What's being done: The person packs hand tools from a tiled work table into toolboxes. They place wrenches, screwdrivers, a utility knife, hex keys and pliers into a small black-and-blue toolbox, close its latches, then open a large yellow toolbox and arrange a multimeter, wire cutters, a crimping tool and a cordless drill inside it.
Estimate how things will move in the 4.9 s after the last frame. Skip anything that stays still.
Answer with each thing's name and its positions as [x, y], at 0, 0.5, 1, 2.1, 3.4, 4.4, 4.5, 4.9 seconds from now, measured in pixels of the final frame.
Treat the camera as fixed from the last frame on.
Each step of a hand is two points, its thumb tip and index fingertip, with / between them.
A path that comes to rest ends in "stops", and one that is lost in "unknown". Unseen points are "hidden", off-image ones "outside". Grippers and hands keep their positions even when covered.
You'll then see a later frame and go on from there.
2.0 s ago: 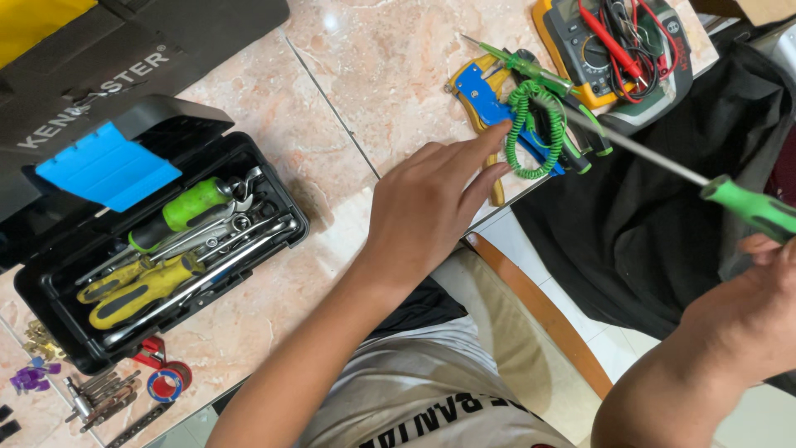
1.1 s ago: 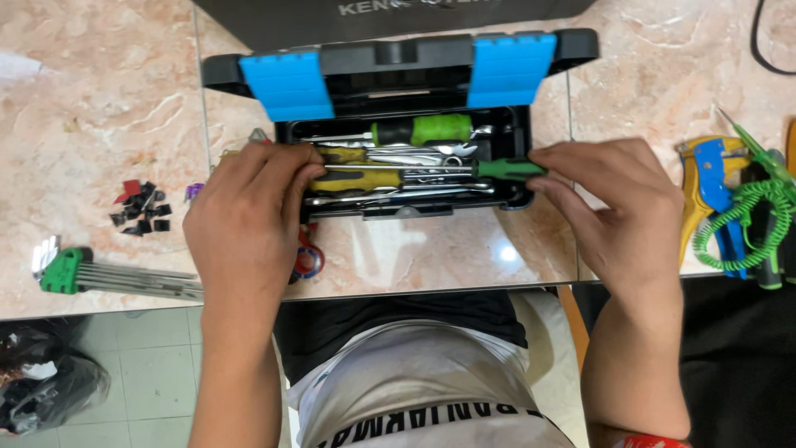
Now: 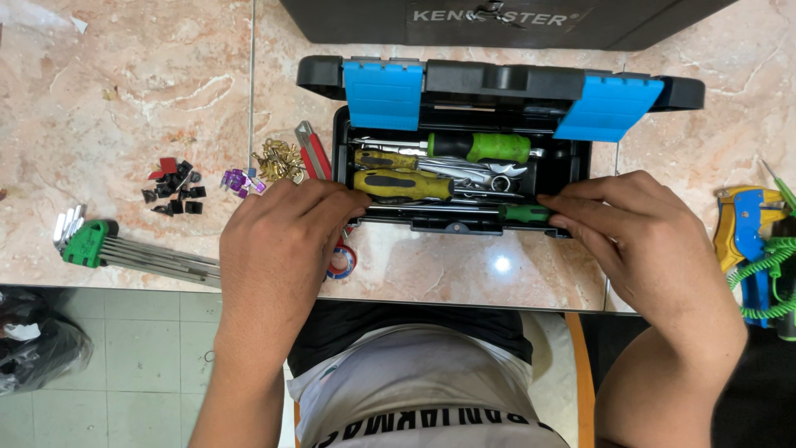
green circuit tester with coiled cord: [774, 255] [774, 255] [774, 255] [782, 266] outside [536, 176] [536, 172] [500, 173]
left hand: [345, 221]/[357, 201] [347, 233]/[371, 212] [372, 225]/[381, 197] [762, 232]/outside outside [528, 180]/[545, 129] [508, 186]/[522, 140] [455, 189]/[453, 163]
right hand: [560, 226]/[551, 200] [549, 222]/[545, 199] [667, 208]/[673, 195] outside [629, 275]/[712, 205] [583, 213]/[583, 204] [576, 208]/[577, 201] [518, 198]/[522, 183]

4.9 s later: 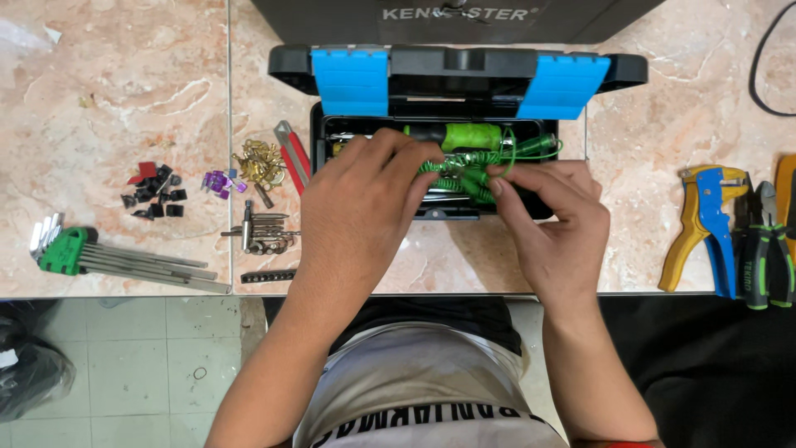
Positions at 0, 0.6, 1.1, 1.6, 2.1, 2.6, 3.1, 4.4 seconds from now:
green circuit tester with coiled cord: [479, 167] [466, 168] [466, 172] [457, 173] [433, 171] [427, 175] [426, 178] [390, 208]
left hand: [436, 179]/[433, 154] [436, 202]/[440, 163] [437, 221]/[438, 188] [415, 209]/[413, 172] [418, 205]/[415, 189] [414, 239]/[416, 215] [418, 243]/[412, 218] [421, 313]/[419, 304]
right hand: [497, 189]/[500, 174] [536, 167]/[544, 144] [532, 164]/[532, 146] [524, 171]/[529, 154] [489, 185]/[492, 163] [453, 242]/[454, 215] [451, 242]/[454, 218] [437, 283]/[437, 278]

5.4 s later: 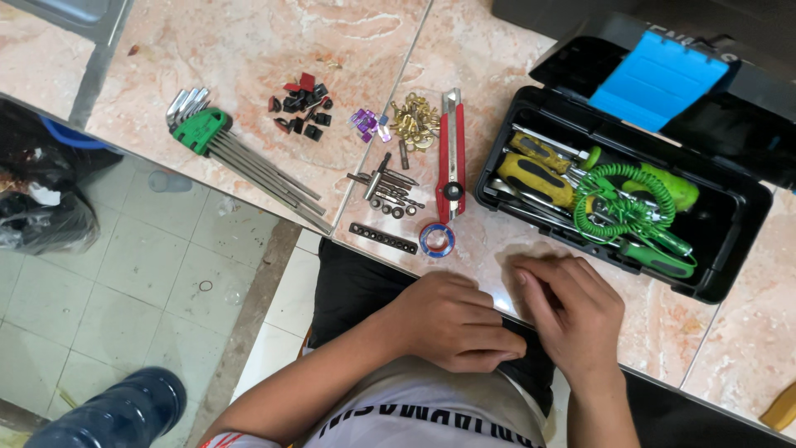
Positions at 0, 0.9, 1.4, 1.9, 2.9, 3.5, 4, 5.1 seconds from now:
red utility knife: [451, 157] [457, 156] [463, 149] [431, 74] [590, 177] [575, 198] [567, 199] [574, 220]
red and blue tape roll: [437, 240] [437, 240] [437, 240] [437, 240] [437, 240] [437, 240] [437, 240] [545, 255]
left hand: [508, 351]/[516, 346] [443, 86]/[436, 82] [459, 83]/[446, 88] outside [534, 150]/[516, 150] [543, 181]/[533, 166] [521, 173]/[520, 166] [502, 275]/[539, 251]
right hand: [521, 272]/[523, 261] [461, 231]/[469, 210] [462, 224]/[466, 205] [465, 219]/[469, 206] [693, 237]/[718, 215] [675, 243]/[688, 220] [658, 245]/[669, 239] [536, 284]/[567, 264]

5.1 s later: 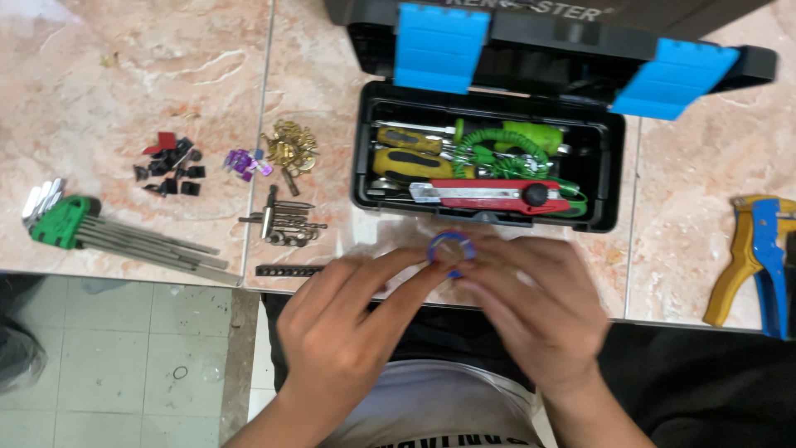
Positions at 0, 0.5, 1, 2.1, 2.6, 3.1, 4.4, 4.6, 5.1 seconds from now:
red and blue tape roll: [451, 254] [593, 163] [584, 155] [568, 168] hidden hidden hidden hidden hidden
small black-and-blue toolbox: [495, 137] [495, 137] [495, 137] [504, 148] [495, 155] [492, 157] [497, 164] [495, 162] [493, 157]
left hand: [416, 285]/[438, 254] [565, 182]/[584, 154] [566, 178]/[574, 151] [393, 124]/[399, 123] [386, 250]/[386, 249] [356, 235]/[347, 221] [402, 226]/[397, 193] [398, 222]/[395, 193] [398, 215]/[395, 182]
right hand: [459, 282]/[476, 256] [587, 191]/[607, 168] [589, 181]/[601, 151] [647, 141]/[655, 127] [578, 265]/[586, 248] [641, 237]/[642, 228] [550, 247]/[602, 216] [555, 239]/[601, 217] [553, 235]/[596, 208]

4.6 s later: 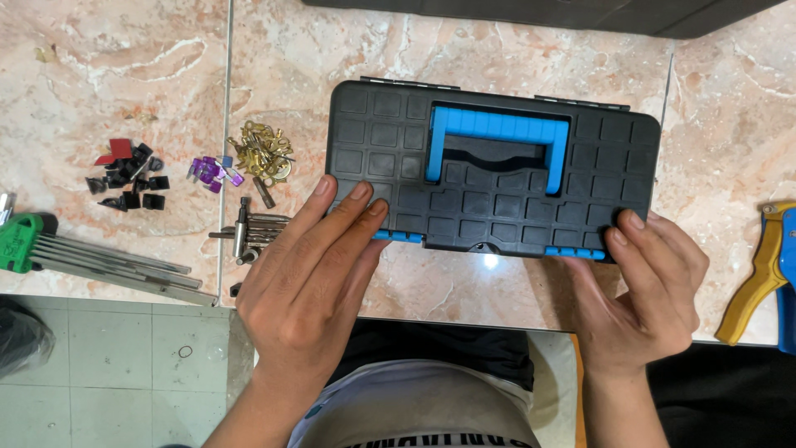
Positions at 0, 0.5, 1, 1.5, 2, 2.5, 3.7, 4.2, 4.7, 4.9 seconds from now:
small black-and-blue toolbox: [493, 171] [490, 166] [484, 207] [493, 231] [492, 196] [458, 146] outside outside outside outside
large yellow-lidded toolbox: [541, 11] [541, 11] [541, 11] [541, 11] [541, 11] [541, 11] [541, 11] [541, 11] outside outside
left hand: [383, 240]/[378, 212] [383, 233]/[377, 200] [372, 275]/[369, 236] [374, 296]/[376, 253] [359, 242]/[314, 160] [316, 193]/[270, 98] outside outside outside outside
right hand: [558, 247]/[611, 230] [556, 243]/[606, 221] [565, 267]/[601, 241] [579, 281]/[608, 255] [628, 249]/[646, 195] [603, 219]/[634, 157] [221, 119]/[206, 26] [523, 76]/outside outside outside

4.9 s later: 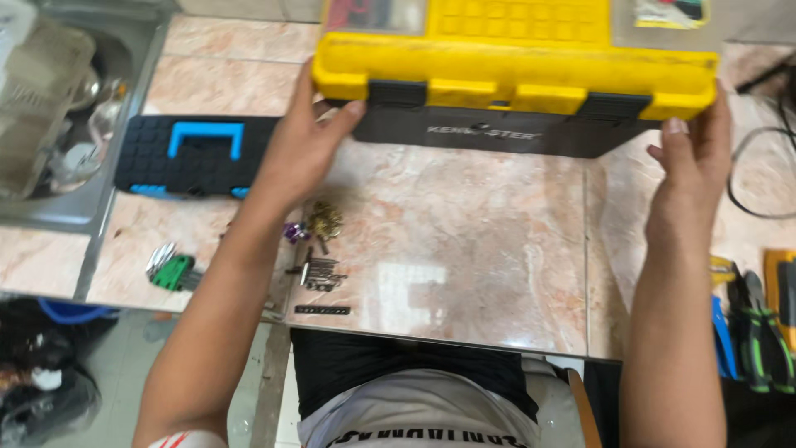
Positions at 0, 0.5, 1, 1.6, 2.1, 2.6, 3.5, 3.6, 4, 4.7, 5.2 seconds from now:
large yellow-lidded toolbox: [512, 56] [517, 107] [523, 165] [513, 167] stops
left hand: [358, 107]/[324, 51] [341, 205]/[311, 142] [336, 282]/[289, 214] [387, 264]/[401, 245] [402, 262]/[410, 257] [408, 261]/[415, 258] [408, 269]/[415, 268] [405, 270]/[412, 276] [403, 271]/[405, 286] [410, 301]/[375, 235] [396, 302]/[382, 252]
right hand: [668, 129]/[715, 84] [668, 227]/[729, 176] [668, 298]/[741, 262] [437, 262]/[428, 244] [435, 264]/[427, 259] [436, 264]/[429, 263] [436, 271]/[430, 282] [436, 274]/[431, 293] [447, 270]/[445, 295] [480, 286]/[484, 250] [471, 290]/[468, 265]

